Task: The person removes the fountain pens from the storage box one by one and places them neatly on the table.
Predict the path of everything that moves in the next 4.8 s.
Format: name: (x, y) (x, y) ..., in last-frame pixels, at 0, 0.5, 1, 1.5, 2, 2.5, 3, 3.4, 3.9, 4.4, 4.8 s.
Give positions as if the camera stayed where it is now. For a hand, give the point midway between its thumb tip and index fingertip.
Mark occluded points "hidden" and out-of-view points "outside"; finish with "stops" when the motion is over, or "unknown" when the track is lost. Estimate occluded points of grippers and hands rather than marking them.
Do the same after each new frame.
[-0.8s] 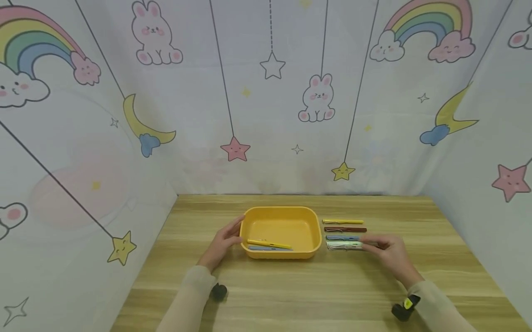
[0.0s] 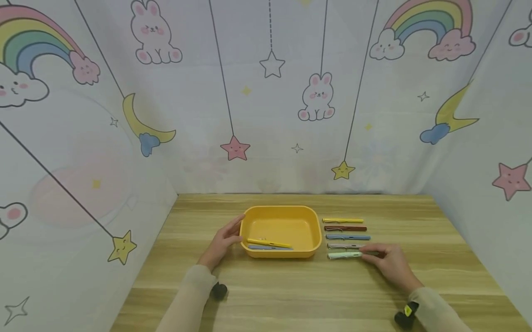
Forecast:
right hand: (353, 251) (354, 255) (353, 255) (353, 254) (354, 254) (353, 246) (330, 218) (300, 210) (279, 219) (272, 227) (271, 236)

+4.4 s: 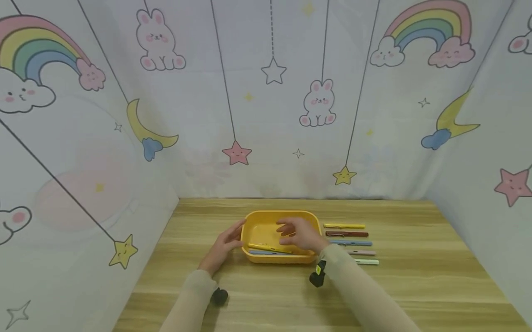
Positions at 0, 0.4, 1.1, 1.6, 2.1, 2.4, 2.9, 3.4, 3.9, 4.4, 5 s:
yellow fountain pen: (271, 248) (271, 248) (271, 247) (272, 245) (271, 241) (272, 233) (273, 227) (273, 224) (274, 225) (276, 226) (282, 225)
right hand: (273, 231) (273, 240) (274, 243) (275, 239) (274, 235) (276, 231) (279, 226) (280, 223) (281, 225) (283, 223) (290, 221)

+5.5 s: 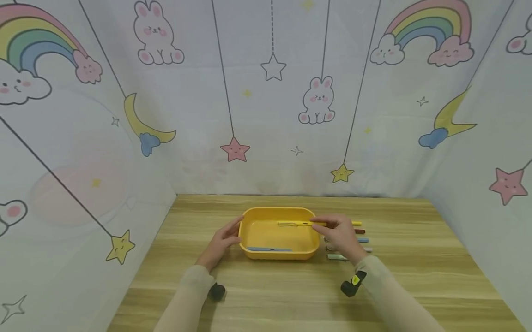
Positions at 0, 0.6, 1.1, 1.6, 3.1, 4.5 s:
yellow fountain pen: (298, 223) (313, 226) (330, 233) (346, 246) (353, 266) (367, 269)
right hand: (306, 221) (322, 226) (336, 232) (353, 245) (356, 267) (352, 254)

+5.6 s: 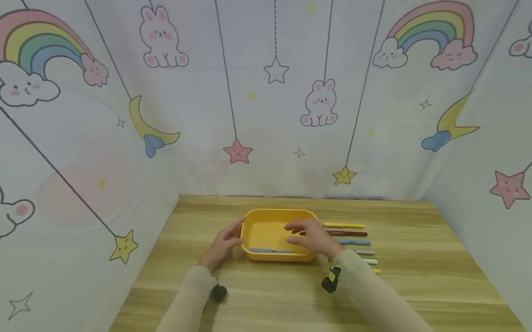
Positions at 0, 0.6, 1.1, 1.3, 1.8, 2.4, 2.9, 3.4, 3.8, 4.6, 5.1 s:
blue fountain pen: (271, 251) (271, 251) (271, 251) (271, 251) (271, 251) (272, 249) (272, 244) (273, 234) (275, 226) (285, 221) (291, 222)
right hand: (281, 233) (275, 244) (279, 246) (280, 247) (279, 248) (277, 245) (277, 241) (278, 232) (282, 225) (294, 221) (300, 223)

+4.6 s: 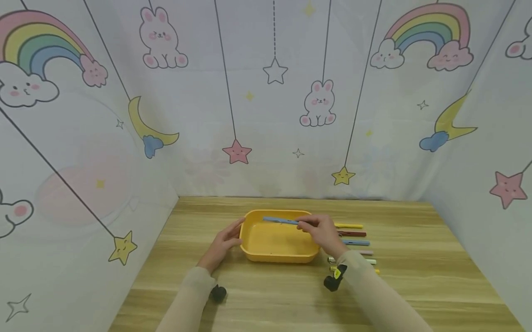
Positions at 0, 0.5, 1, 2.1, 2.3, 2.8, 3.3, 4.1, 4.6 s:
blue fountain pen: (284, 221) (290, 222) (301, 225) (333, 237) (337, 241) (346, 254) (351, 266) (353, 276) (353, 279)
right hand: (293, 221) (299, 223) (310, 225) (341, 236) (345, 242) (353, 252) (359, 262) (361, 274) (360, 279)

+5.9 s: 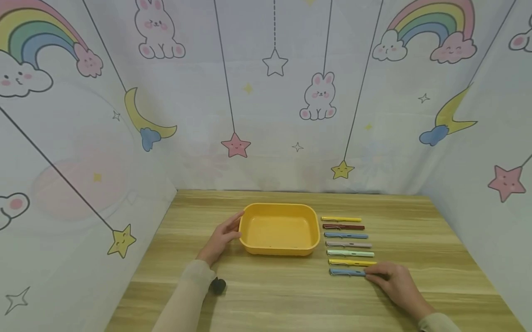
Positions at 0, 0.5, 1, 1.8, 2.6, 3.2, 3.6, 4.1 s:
blue fountain pen: (353, 272) (366, 277) stops
right hand: (359, 273) (361, 271) (340, 240) (279, 224) (278, 243) (279, 243) (278, 242) (275, 235)

